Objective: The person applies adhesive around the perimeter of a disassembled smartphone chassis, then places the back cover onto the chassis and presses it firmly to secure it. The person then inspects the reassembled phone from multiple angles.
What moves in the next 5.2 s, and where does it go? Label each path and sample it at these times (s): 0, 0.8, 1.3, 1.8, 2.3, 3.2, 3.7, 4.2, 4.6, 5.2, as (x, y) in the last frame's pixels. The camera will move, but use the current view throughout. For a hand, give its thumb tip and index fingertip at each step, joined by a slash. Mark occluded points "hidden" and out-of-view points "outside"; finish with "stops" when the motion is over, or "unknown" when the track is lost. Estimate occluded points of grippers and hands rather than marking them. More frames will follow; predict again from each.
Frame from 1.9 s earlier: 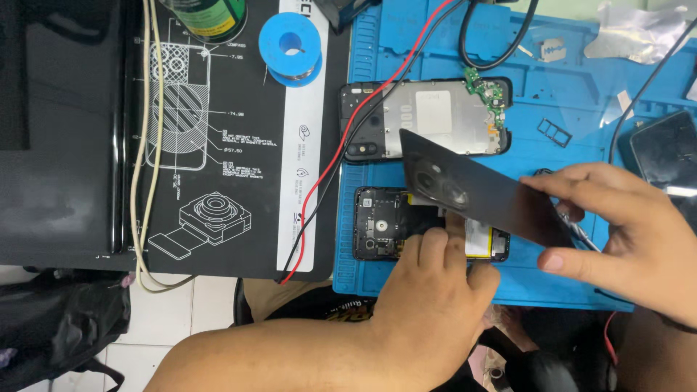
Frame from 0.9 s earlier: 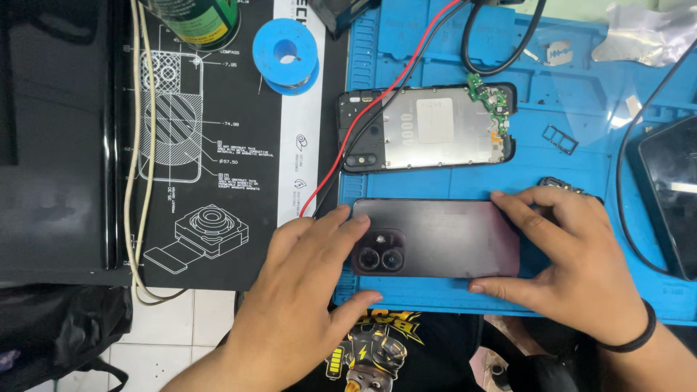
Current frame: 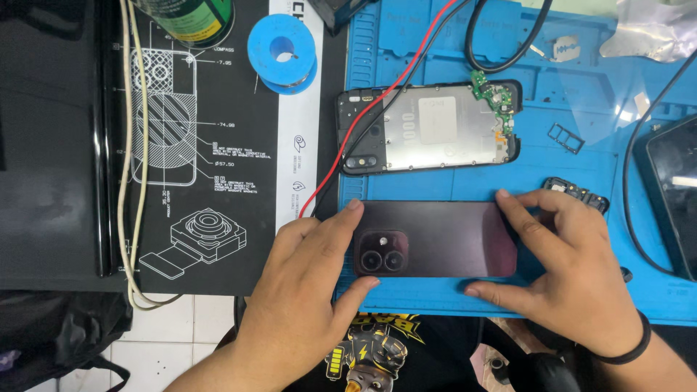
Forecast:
dark purple phone back cover: (436, 238) (433, 238) (432, 240) (445, 244) (454, 239) (445, 244) (442, 242) (430, 243) stops
left hand: (373, 289)/(353, 206) (431, 323)/(438, 252) (455, 324)/(451, 245) (444, 302)/(440, 240) (427, 296)/(411, 238) (434, 298)/(421, 243) (438, 295)/(426, 243) (436, 294)/(426, 241) stops
right hand: (472, 288)/(502, 195) (464, 280)/(490, 211) (473, 260)/(500, 200) (485, 309)/(511, 198) (515, 222)/(510, 200) (433, 305)/(452, 265) (504, 328)/(525, 291) (446, 283)/(470, 214) (436, 285)/(469, 215) (445, 276)/(467, 213)

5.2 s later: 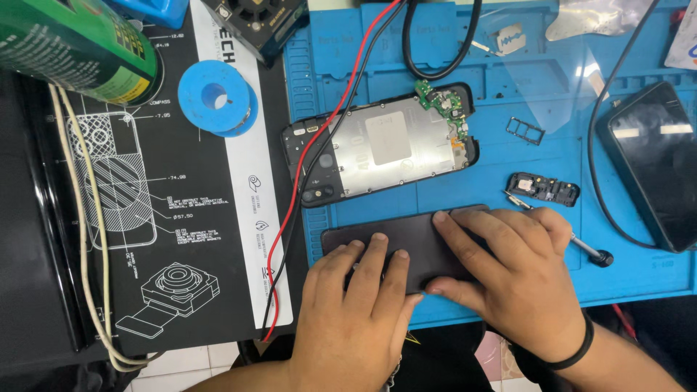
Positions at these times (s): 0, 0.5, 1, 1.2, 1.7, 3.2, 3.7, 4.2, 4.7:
left hand: (417, 305)/(401, 257) (419, 298)/(399, 254) (417, 299)/(405, 259) (420, 305)/(414, 259) (456, 301)/(445, 242) (406, 303)/(423, 270) (381, 312)/(379, 274) (348, 316)/(339, 282) (353, 316)/(347, 271)
right hand: (429, 285)/(441, 218) (460, 279)/(448, 227) (485, 284)/(494, 248) (484, 278)/(490, 250) (481, 266)/(480, 223) (455, 291)/(463, 242) (454, 302)/(421, 286) (433, 305)/(403, 286) (400, 305)/(376, 281)

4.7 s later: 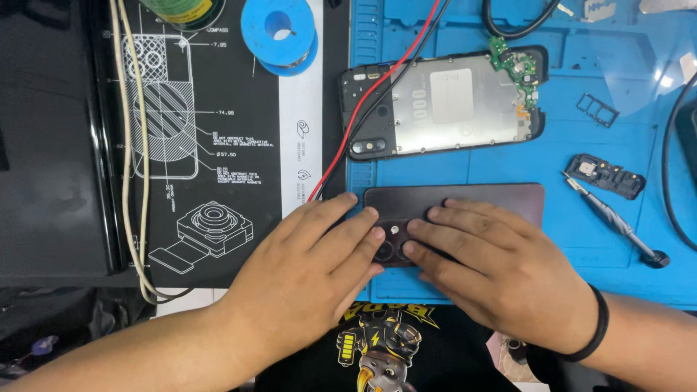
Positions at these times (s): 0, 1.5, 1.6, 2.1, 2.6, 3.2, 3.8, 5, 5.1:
dark purple phone back cover: (452, 223) (443, 227) (443, 227) (449, 227) (449, 228) (463, 224) (440, 228) (429, 227) (428, 226)
left hand: (380, 278)/(380, 232) (422, 278)/(425, 213) (420, 281)/(419, 214) (438, 274)/(434, 206) (441, 274)/(434, 210) (446, 267)/(442, 203) (432, 279)/(425, 216) (502, 273)/(517, 221) (502, 270)/(519, 220)
right hand: (429, 275)/(409, 246) (466, 264)/(449, 209) (474, 267)/(467, 204) (484, 260)/(482, 200) (479, 259)/(478, 199) (499, 262)/(516, 217) (514, 274)/(525, 248) (523, 263)/(534, 242) (520, 255)/(533, 230)

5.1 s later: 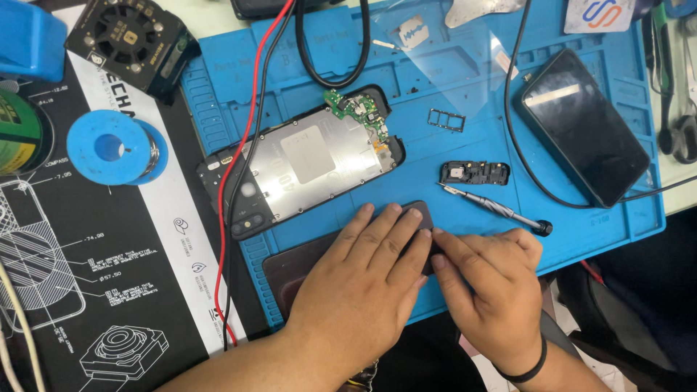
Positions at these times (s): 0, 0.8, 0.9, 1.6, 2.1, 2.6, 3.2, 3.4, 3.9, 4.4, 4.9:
dark purple phone back cover: (348, 261) (354, 259) (354, 259) (363, 258) (343, 267) (359, 259) stops
left hand: (423, 282)/(423, 230) (425, 284)/(419, 225) (423, 282)/(420, 226) (365, 304)/(362, 251) (308, 321)/(294, 265) (311, 330)/(287, 265) (318, 338)/(288, 271) (327, 338)/(288, 272) (387, 347)/(364, 273) (400, 342)/(361, 260) (403, 346)/(360, 260)
right hand: (438, 259)/(439, 234) (444, 290)/(446, 258) (439, 282)/(444, 246) (416, 281)/(416, 213) (385, 292)/(362, 240) (360, 304)/(326, 274) (360, 293)/(329, 247) (364, 292)/(340, 245) (410, 271)/(397, 222) (423, 265)/(416, 209) (414, 247)/(411, 211)

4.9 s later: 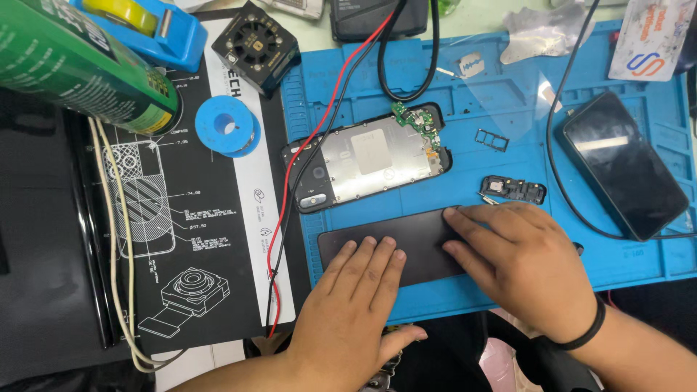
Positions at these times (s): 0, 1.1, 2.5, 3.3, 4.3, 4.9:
dark purple phone back cover: (396, 252) (396, 253) (400, 250) (404, 252) (323, 274) (324, 305)
black phone chassis with battery: hidden hidden hidden hidden (328, 274) (327, 305)
left hand: (424, 340)/(395, 254) (424, 339)/(395, 255) (333, 299)/(334, 270) (364, 295)/(361, 258) (313, 261)/(316, 219) (313, 298)/(311, 256)
right hand: (447, 249)/(448, 215) (446, 275)/(439, 215) (419, 310)/(383, 291) (427, 276)/(412, 205) (344, 319)/(392, 326) (378, 318)/(392, 300)

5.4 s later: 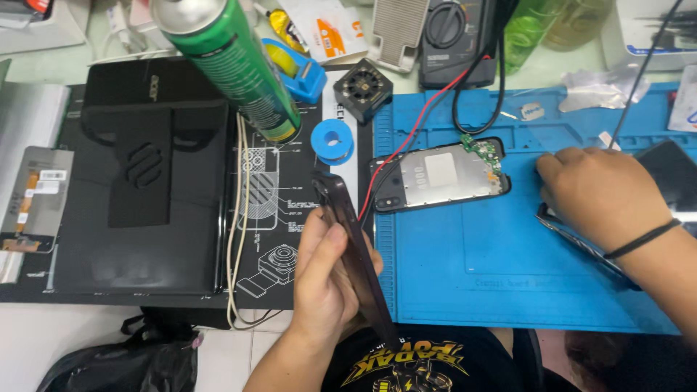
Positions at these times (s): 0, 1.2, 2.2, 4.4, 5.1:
dark purple phone back cover: (355, 256) (408, 276) (373, 285) (406, 249) (443, 271)
black phone chassis with battery: (358, 256) (408, 276) (375, 285) (408, 249) (445, 272)
left hand: (335, 228)/(349, 218) (422, 273)/(397, 226) (372, 278)/(365, 237) (404, 228)/(391, 184) (446, 260)/(421, 200)
right hand: (549, 192)/(558, 179) (468, 268)/(474, 223) (447, 296)/(433, 271) unknown

